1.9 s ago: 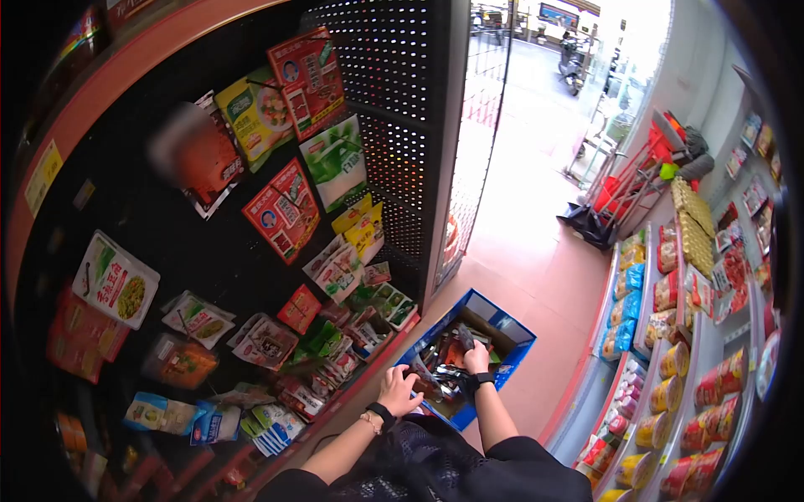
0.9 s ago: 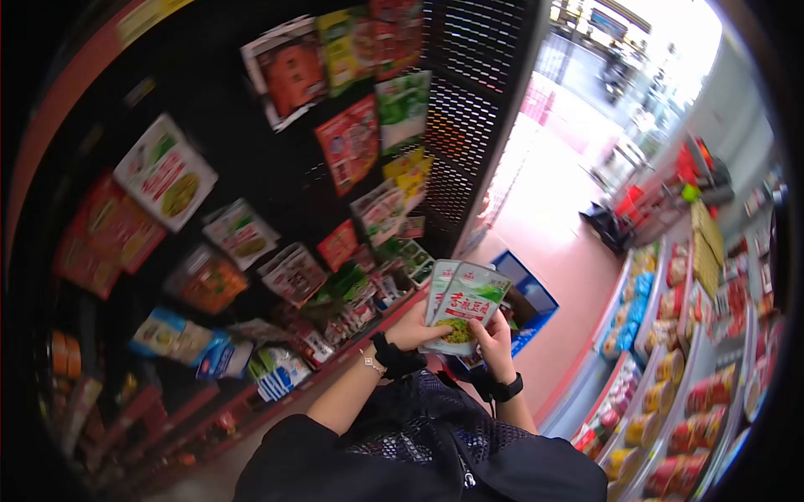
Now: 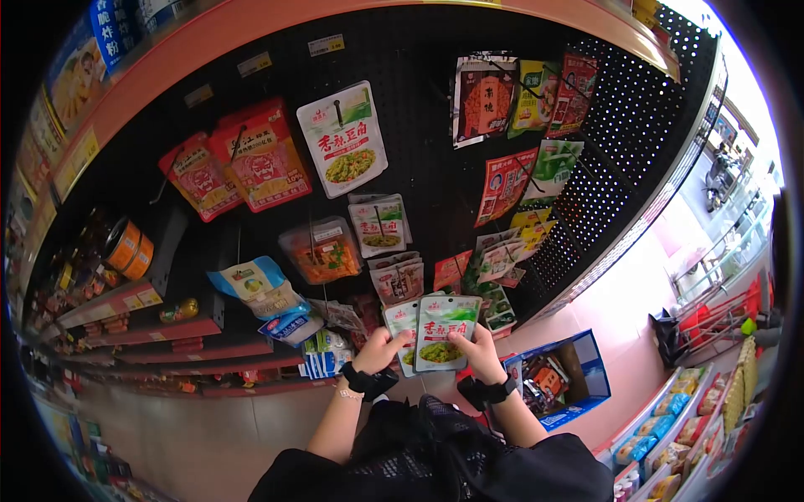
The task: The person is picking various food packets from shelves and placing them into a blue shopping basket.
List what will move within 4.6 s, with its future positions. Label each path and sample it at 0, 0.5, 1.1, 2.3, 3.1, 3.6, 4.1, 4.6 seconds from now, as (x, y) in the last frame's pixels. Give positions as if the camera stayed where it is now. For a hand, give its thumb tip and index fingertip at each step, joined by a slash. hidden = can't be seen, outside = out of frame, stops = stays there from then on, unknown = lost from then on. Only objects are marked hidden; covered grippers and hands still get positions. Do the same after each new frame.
white and green pickled bean packets: (436, 333) (409, 276) (407, 274) (378, 231) (348, 192) (348, 179) (349, 152) (349, 152)
left hand: (410, 330)/(416, 330) (377, 259)/(378, 264) (374, 257)/(376, 261) (341, 298)/(339, 247) (338, 276)/(323, 217) (337, 250)/(317, 202) (345, 251)/(349, 226) (414, 319)/(427, 309)
right hand: (452, 330)/(450, 323) (424, 275)/(423, 267) (420, 272)/(421, 265) (382, 228)/(430, 181) (362, 182)/(372, 132) (363, 170)/(373, 123) (396, 209)/(398, 184) (440, 346)/(432, 335)

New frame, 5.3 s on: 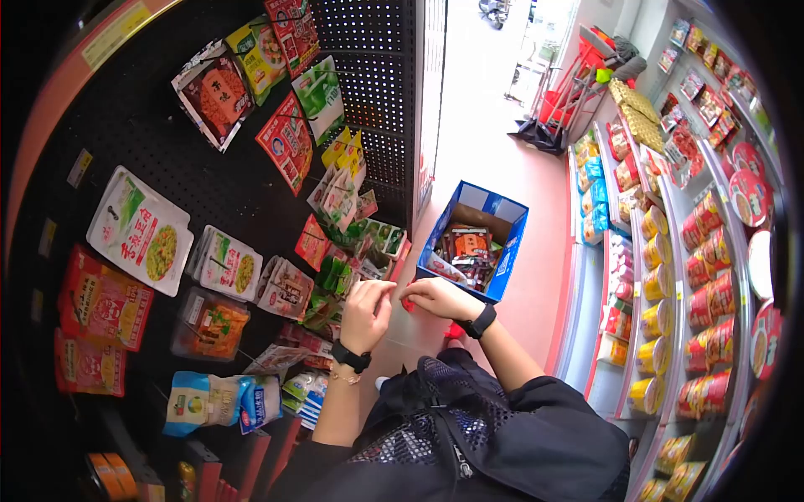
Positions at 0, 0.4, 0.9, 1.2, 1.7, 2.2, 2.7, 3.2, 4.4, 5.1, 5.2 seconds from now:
brown and orange seasoning packets: (470, 245) (470, 245) (470, 245) (468, 245) (469, 233) (493, 222) (467, 244) (454, 266) (316, 182) (273, 99) (274, 95)
left hand: (386, 294)/(392, 283) (437, 275)/(436, 269) (450, 258)/(452, 260) (451, 240)/(454, 243) (446, 239)/(443, 250) (478, 241)/(483, 247) (473, 279)/(467, 272) (463, 304)/(457, 295) (317, 231)/(315, 224) (280, 138)/(282, 136) (279, 132)/(282, 131)
right hand: (415, 297)/(407, 294) (487, 247)/(484, 243) (477, 245)/(474, 248) (473, 254)/(476, 258) (471, 241)/(471, 247) (517, 245)/(507, 240) (494, 273)/(480, 265) (481, 291)/(470, 283) (351, 206)/(344, 195) (313, 114)/(309, 112) (313, 107)/(308, 106)

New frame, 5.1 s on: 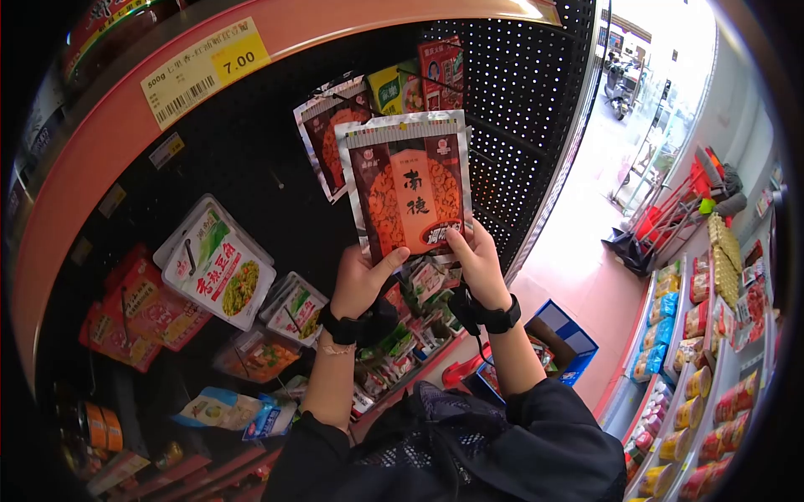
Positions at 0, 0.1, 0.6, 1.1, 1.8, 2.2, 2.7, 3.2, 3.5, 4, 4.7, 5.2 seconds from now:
brown and orange seasoning packets: (408, 188) (411, 186) (403, 179) (385, 172) (356, 147) (363, 150) stops
blue cardboard box: (555, 348) (555, 348) (555, 348) (555, 348) (555, 348) (555, 348) (538, 368) (543, 362) (540, 363) stops
left hand: (405, 248)/(407, 240) (406, 242)/(409, 235) (401, 234)/(403, 227) (383, 216)/(384, 215) (356, 219)/(346, 201) (439, 307)/(447, 304) (473, 399)/(487, 372) (482, 394)/(487, 373) (492, 386)/(488, 379) (536, 361)/(535, 360) (507, 370)/(504, 375) (532, 365)/(529, 361)
right hand: (448, 228)/(442, 218) (451, 222)/(444, 213) (446, 213)/(436, 207) (426, 196)/(416, 195) (435, 236)/(424, 231) (506, 363)/(507, 363) (525, 422)/(523, 416) (531, 422)/(528, 417) (560, 411)/(554, 410) (574, 352)/(566, 351) (532, 366)/(531, 369) (554, 370)/(555, 373)

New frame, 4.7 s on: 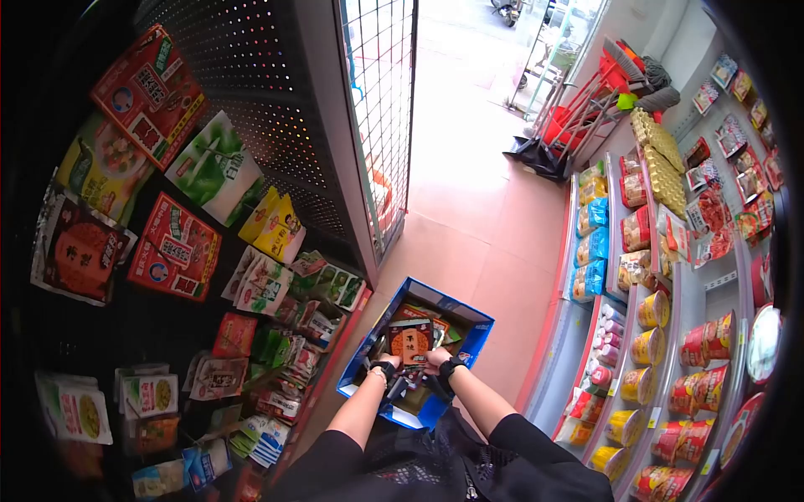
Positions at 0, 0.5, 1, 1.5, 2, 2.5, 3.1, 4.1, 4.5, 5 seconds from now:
brown and orange seasoning packets: (410, 344) (417, 354) (427, 398) (385, 444) outside (277, 501) (290, 485) (308, 485) (309, 486) (275, 485)
left hand: (398, 353)/(397, 359) (403, 364)/(401, 358) (412, 431)/(404, 413) (377, 470)/(375, 460) outside outside (292, 498)/(295, 495) (303, 495)/(309, 491) (302, 500)/(306, 498) (274, 501)/(272, 489)
right hand: (420, 349)/(422, 350) (435, 365)/(439, 366) (440, 411)/(430, 401) (401, 462)/(393, 457) outside outside (298, 488)/(297, 483) (316, 487)/(319, 486) (322, 483)/(324, 480) (285, 485)/(283, 481)

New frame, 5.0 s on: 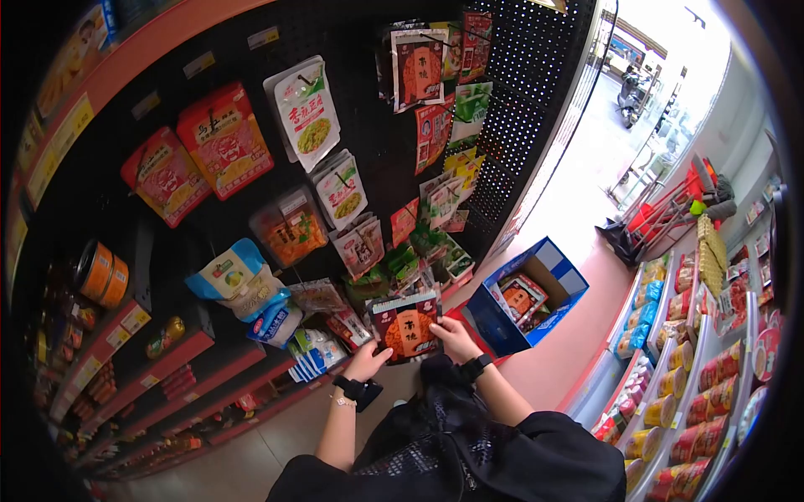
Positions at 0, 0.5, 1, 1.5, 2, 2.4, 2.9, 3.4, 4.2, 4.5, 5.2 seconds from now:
brown and orange seasoning packets: (407, 329) (467, 123) (461, 86) (449, 86) (429, 77) stops
blue cardboard box: (526, 297) (526, 297) (526, 297) (526, 297) (526, 297) (526, 297) (526, 297) (525, 296) (539, 286) stops
left hand: (391, 348)/(389, 340) (444, 170)/(434, 123) (449, 119)/(437, 81) (439, 117)/(429, 82) (415, 146)/(415, 137) (422, 241)/(425, 238) (443, 334)/(447, 334) (468, 314)/(470, 315) (532, 283)/(531, 282) (520, 292)/(516, 293) (514, 298)/(515, 299)
right hand: (431, 322)/(426, 321) (495, 125)/(489, 120) (487, 83)/(482, 84) (474, 81)/(469, 84) (478, 123)/(475, 117) (508, 255)/(504, 253) (514, 360)/(530, 336) (520, 361)/(530, 338) (576, 270)/(572, 269) (552, 269)/(550, 273) (530, 301)/(533, 300)

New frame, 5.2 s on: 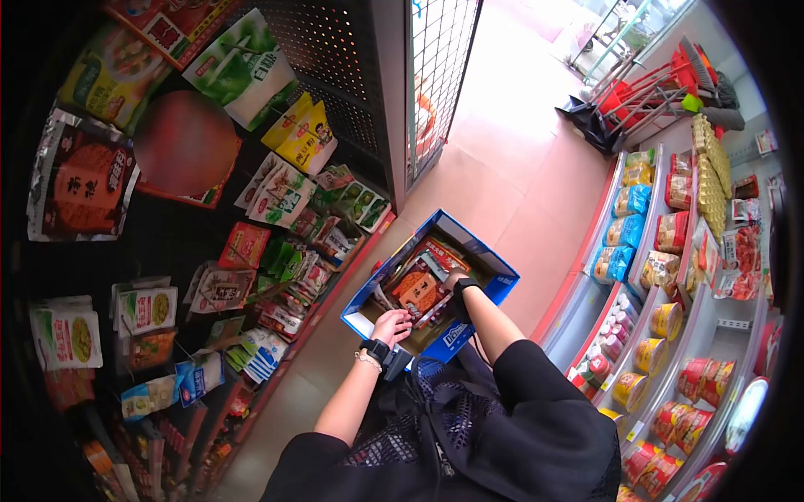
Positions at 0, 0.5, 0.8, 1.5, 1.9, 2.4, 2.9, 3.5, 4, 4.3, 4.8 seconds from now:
brown and orange seasoning packets: (418, 289) (423, 312) (442, 344) (385, 370) (318, 395) (288, 414) (248, 333) (106, 250) (77, 243) (79, 238) (89, 200)
left hand: (401, 311)/(405, 308) (415, 309)/(395, 280) (435, 342)/(432, 329) (388, 388)/(389, 377) (330, 407)/(331, 391) (304, 420)/(302, 405) (254, 361)/(252, 354) (127, 316)/(128, 302) (95, 307)/(104, 301) (94, 300)/(99, 284) (92, 253)/(103, 250)
right hand: (441, 287)/(448, 279) (448, 313)/(452, 308) (481, 358)/(489, 352) (420, 390)/(433, 383) (345, 427)/(348, 418) (306, 438)/(314, 433) (274, 354)/(270, 336) (138, 275)/(123, 212) (105, 253)/(88, 191) (106, 238)/(92, 180) (123, 201)/(109, 157)

